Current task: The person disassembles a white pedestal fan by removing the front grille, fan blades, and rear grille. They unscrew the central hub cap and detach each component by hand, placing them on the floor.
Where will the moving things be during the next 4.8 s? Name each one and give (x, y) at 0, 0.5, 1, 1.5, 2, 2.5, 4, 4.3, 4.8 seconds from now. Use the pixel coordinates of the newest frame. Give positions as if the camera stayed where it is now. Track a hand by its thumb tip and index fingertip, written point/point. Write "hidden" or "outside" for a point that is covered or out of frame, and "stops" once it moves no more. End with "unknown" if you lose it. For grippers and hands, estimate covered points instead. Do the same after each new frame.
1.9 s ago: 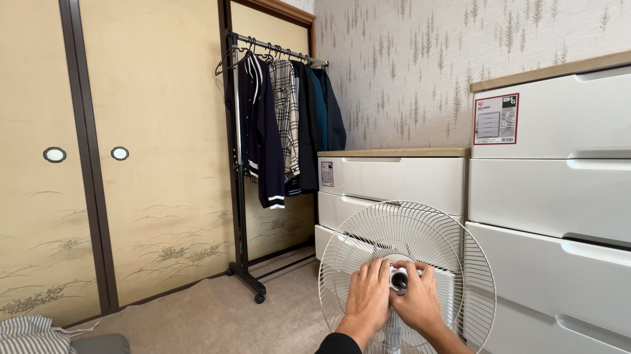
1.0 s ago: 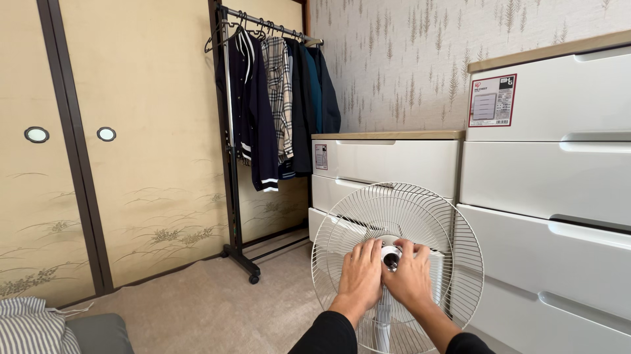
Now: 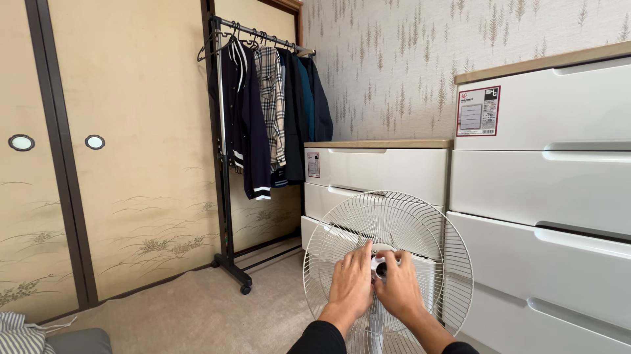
white plastic ring nut: (380, 266) (381, 266) (385, 271) (390, 272) (394, 277) (426, 291) hidden hidden hidden
left hand: (368, 284)/(366, 240) (370, 287)/(368, 241) (371, 287)/(374, 256) (373, 285)/(372, 259) (382, 291)/(376, 261) (404, 293)/(407, 267) outside unknown
right hand: (377, 281)/(382, 255) (375, 278)/(385, 256) (392, 285)/(397, 249) (385, 284)/(397, 258) (402, 284)/(405, 271) (437, 292)/(435, 281) unknown

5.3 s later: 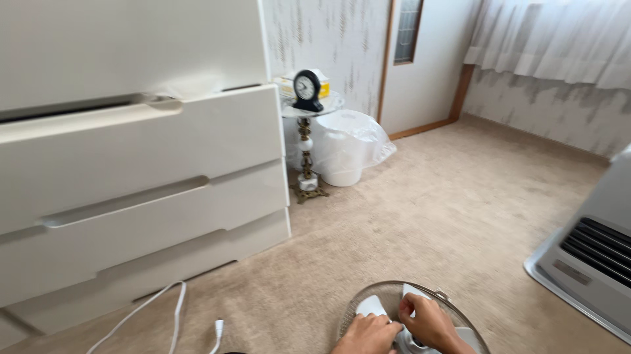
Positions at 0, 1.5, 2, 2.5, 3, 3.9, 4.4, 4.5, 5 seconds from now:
right hand: (403, 313)/(404, 311) outside outside outside outside outside outside outside outside

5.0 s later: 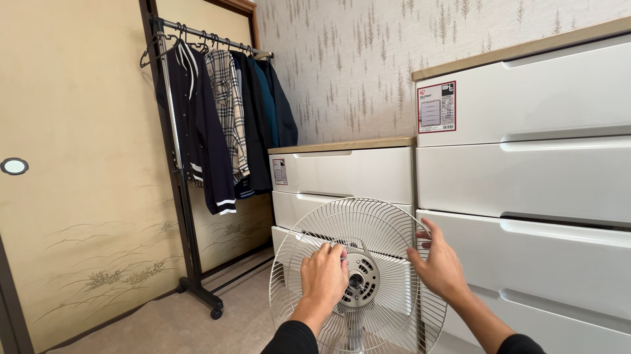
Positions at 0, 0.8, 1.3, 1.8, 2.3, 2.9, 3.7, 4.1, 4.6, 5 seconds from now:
white wire rear fan grille: (356, 279) (364, 284) (364, 284) (375, 297) (385, 294) (475, 326) outside outside outside outside
left hand: (344, 262)/(342, 258) (371, 287)/(359, 270) (367, 283)/(360, 272) (378, 290)/(365, 277) (377, 282)/(366, 268) (446, 303)/(434, 283) (486, 313)/(486, 263) (566, 326)/(557, 266) outside outside
right hand: (411, 249)/(427, 217) (438, 253)/(432, 241) (438, 251)/(434, 240) (451, 244)/(443, 237) (469, 234)/(463, 226) (586, 266)/(574, 258) outside outside outside unknown

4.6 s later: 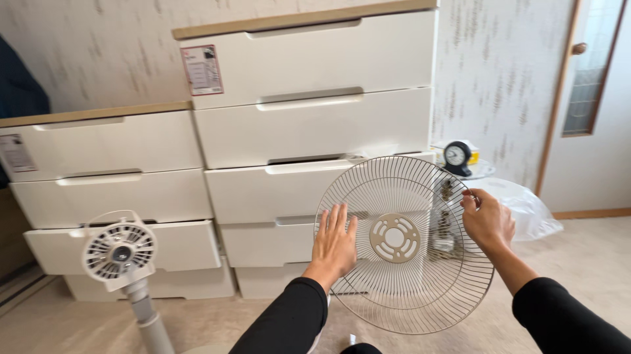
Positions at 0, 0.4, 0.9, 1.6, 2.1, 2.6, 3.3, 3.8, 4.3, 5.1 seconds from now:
white wire rear fan grille: (394, 238) (438, 256) (479, 280) outside (478, 347) (421, 314) (405, 323) (404, 320) hidden hidden
left hand: (346, 245)/(352, 216) (424, 276)/(424, 242) (465, 303)/(464, 268) outside outside/(469, 343) (410, 331)/(416, 320) (398, 334)/(392, 333) (395, 295)/(389, 298) (330, 284)/(323, 288) (172, 221)/(173, 220)
right hand: (467, 198)/(464, 195) (515, 222)/(516, 217) (576, 261)/(579, 257) outside (564, 342)/(564, 341) (479, 301)/(481, 301) (454, 309)/(459, 306) (416, 299)/(423, 304) (352, 269)/(356, 271) (232, 221)/(237, 223)

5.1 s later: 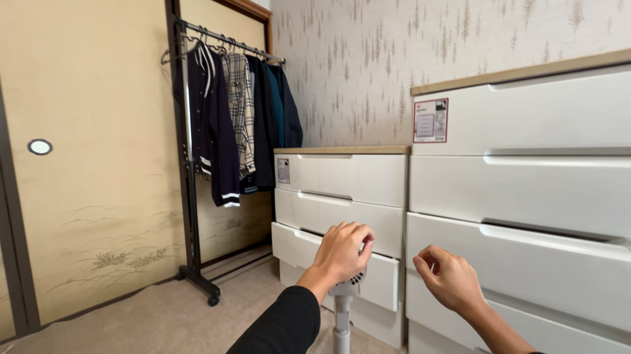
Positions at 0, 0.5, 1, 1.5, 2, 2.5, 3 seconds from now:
white pedestal fan body with motor head: (346, 275) (337, 265) (338, 263) (336, 256) (323, 251) (324, 250) (328, 258)
left hand: (370, 242)/(369, 241) (327, 249)/(327, 229) (332, 241)/(328, 237) (332, 233)/(320, 218) (328, 219)/(315, 215) (331, 214)/(325, 212) (323, 228)/(322, 222)
right hand: (418, 261)/(421, 265) (352, 270)/(355, 243) (332, 273)/(355, 238) (335, 265)/(350, 228) (342, 258)/(343, 255) (347, 242)/(360, 237) (352, 242)/(362, 241)

